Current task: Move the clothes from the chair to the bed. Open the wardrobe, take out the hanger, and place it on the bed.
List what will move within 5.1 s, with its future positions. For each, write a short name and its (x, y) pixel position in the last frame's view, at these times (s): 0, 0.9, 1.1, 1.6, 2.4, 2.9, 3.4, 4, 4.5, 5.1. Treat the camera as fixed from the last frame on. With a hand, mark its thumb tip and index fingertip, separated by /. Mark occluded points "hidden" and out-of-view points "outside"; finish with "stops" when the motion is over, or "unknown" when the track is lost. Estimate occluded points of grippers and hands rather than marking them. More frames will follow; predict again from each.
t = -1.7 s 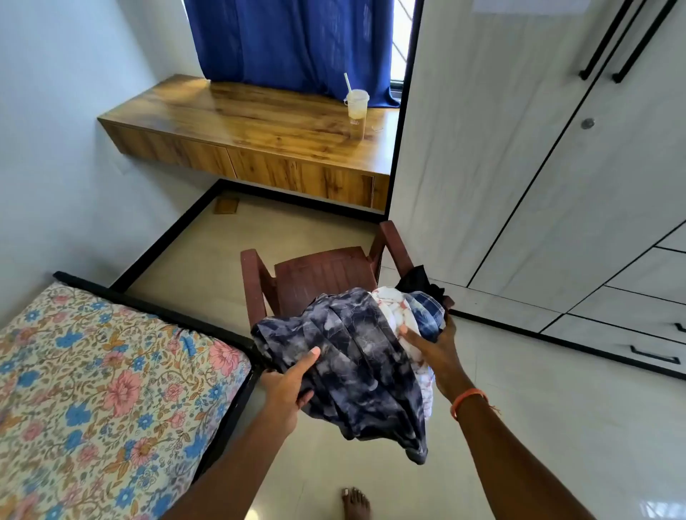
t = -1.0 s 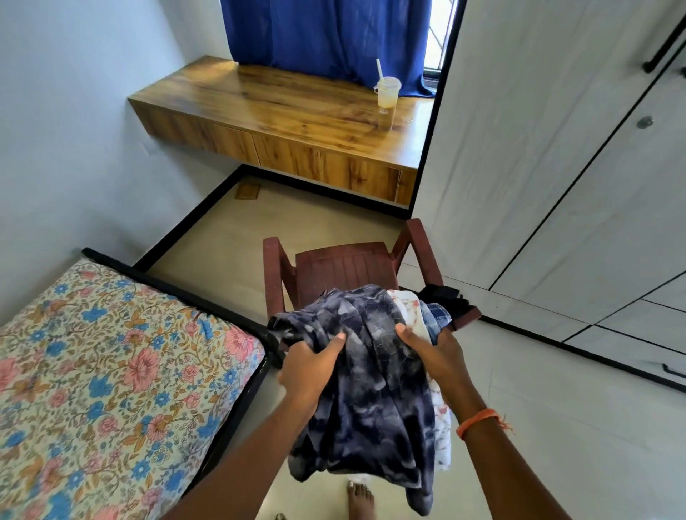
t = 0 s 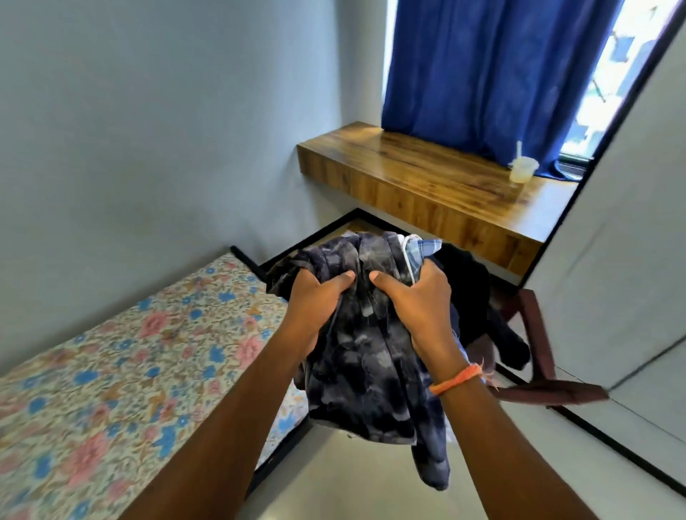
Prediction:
dark gray patterned shirt: (367, 343) (53, 458) (13, 476) outside outside outside outside outside hidden hidden
bundle of white, blue plaid and black clothes: (442, 273) (92, 345) (51, 361) outside outside outside outside outside hidden hidden
left hand: (351, 274)/(352, 270) outside outside outside outside outside outside (50, 387)/(60, 393) (298, 368)/(299, 376) (641, 324)/(642, 330)
right hand: (373, 272)/(392, 269) outside outside outside outside outside outside (70, 387)/(72, 392) (340, 382)/(337, 384) (682, 348)/(674, 345)

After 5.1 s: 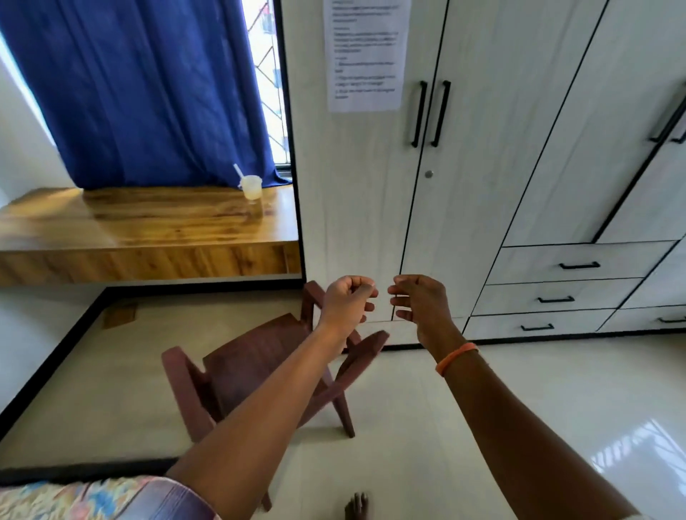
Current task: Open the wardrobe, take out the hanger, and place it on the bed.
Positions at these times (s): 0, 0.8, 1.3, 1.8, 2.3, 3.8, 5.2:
light wood wardrobe door with black handle: (482, 150) (482, 150) (481, 138) (504, 140) (557, 161) stops
bunch of green and metal hangers: hidden hidden hidden (477, 84) (477, 84) (453, 123) (455, 121)
left hand: (371, 281)/(374, 284) (440, 129)/(419, 130) (445, 100)/(423, 115) (473, 127)/(478, 131) (473, 146)/(483, 158) (446, 166)/(441, 149) (453, 148)/(456, 153)
right hand: (397, 281)/(393, 281) (442, 135)/(447, 133) (445, 114)/(437, 128) (490, 130)/(485, 132) (484, 145)/(488, 136) (463, 150)/(467, 149) (455, 171)/(451, 165)

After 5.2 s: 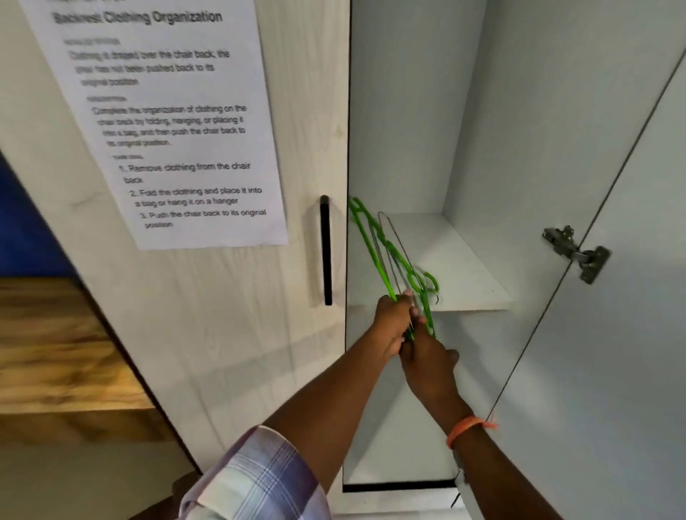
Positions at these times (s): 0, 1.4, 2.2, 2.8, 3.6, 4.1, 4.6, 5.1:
light wood wardrobe door with black handle: (622, 343) outside (639, 323) (547, 267) (475, 242) (477, 244) (484, 276) (484, 276)
bunch of green and metal hangers: (399, 268) outside outside outside outside outside outside hidden
left hand: (409, 291)/(413, 304) outside outside (182, 515)/outside (179, 419)/(179, 461) (171, 452)/(174, 498) outside unknown
right hand: (409, 341)/(405, 323) outside outside (396, 428)/(417, 391) (328, 352)/(346, 310) (332, 362)/(349, 321) (248, 351)/(293, 333) outside

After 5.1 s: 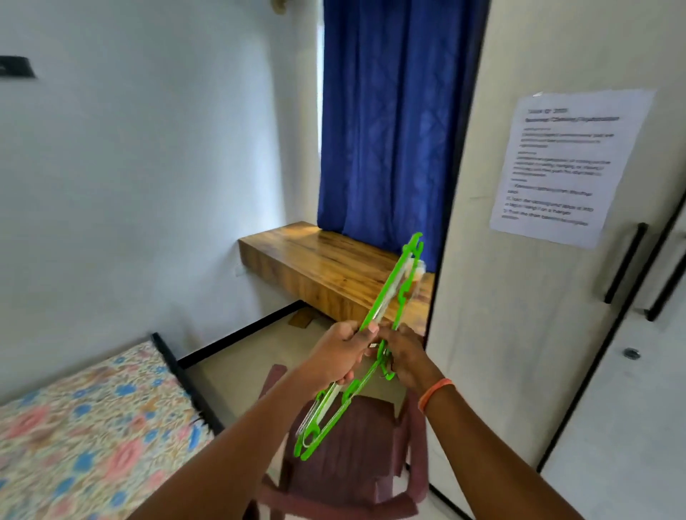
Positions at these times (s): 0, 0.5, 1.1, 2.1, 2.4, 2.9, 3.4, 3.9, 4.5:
bunch of green and metal hangers: (367, 343) (192, 386) outside (77, 445) (138, 447) (189, 443) (186, 446) (187, 441) (201, 405)
left hand: (376, 324)/(370, 345) (93, 402)/(103, 418) outside outside (89, 407)/(85, 418) (150, 419)/(145, 426) (147, 427)/(147, 431) (148, 427)/(151, 423) outside
right hand: (367, 325)/(370, 335) (135, 388)/(134, 390) outside (12, 409)/(11, 415) (102, 400)/(102, 406) (166, 407)/(176, 407) (169, 418)/(180, 410) (180, 411)/(183, 408) (27, 440)/(24, 446)

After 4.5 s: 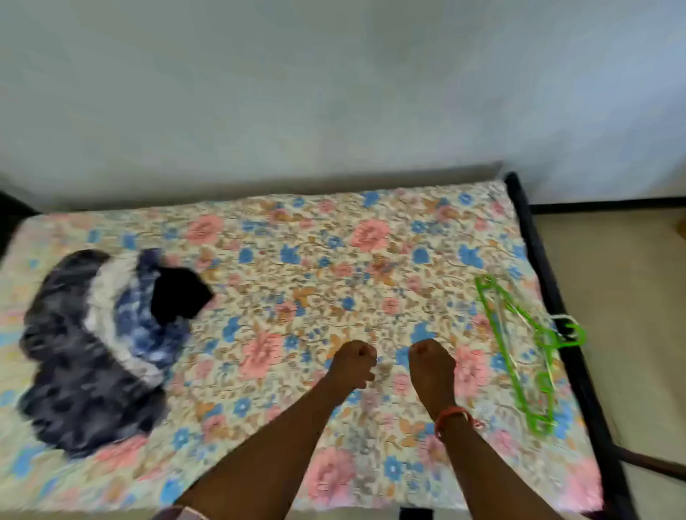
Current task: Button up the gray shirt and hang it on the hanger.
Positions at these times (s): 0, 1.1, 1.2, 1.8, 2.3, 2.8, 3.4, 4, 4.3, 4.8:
dark gray patterned shirt: (77, 370) (77, 370) (77, 370) (83, 344) outside (13, 429) (176, 394) (204, 349) (259, 328) (288, 313)
left hand: (373, 356)/(377, 360) outside outside (27, 358)/(33, 363) outside outside (48, 304)/(70, 289) (210, 307)/(198, 278) (211, 308)/(209, 322) (227, 309)/(228, 318)
right hand: (416, 352)/(413, 361) (17, 354)/(16, 364) (27, 347)/(44, 346) (67, 336)/(83, 336) outside (85, 357)/(64, 345) (204, 304)/(207, 276) (184, 231)/(198, 236) (279, 236)/(293, 239) (290, 284)/(308, 260)

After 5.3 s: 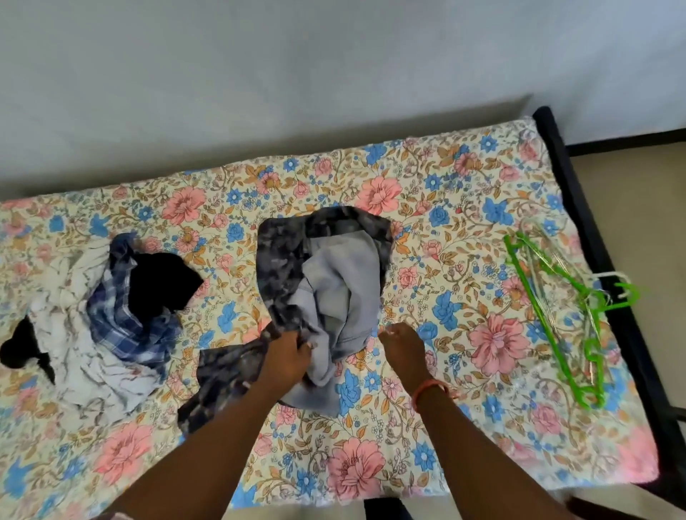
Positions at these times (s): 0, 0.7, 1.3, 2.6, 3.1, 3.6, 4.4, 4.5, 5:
dark gray patterned shirt: (316, 306) (307, 320) (276, 368) (279, 365) (272, 376) (283, 356) (282, 345) (283, 344) (283, 363)
left hand: (307, 339)/(302, 349) (322, 354)/(329, 352) (271, 362)/(269, 374) (260, 352)/(261, 356) (254, 336)/(256, 339) (270, 376)/(272, 370) (231, 330)/(226, 342) (227, 326)/(229, 332) (281, 430)/(296, 415)
right hand: (380, 334)/(384, 331) (341, 335)/(344, 335) (286, 395)/(283, 392) (290, 386)/(295, 391) (294, 373)/(308, 383) (298, 399)/(295, 392) (336, 325)/(333, 341) (347, 329)/(340, 332) (274, 400)/(279, 404)

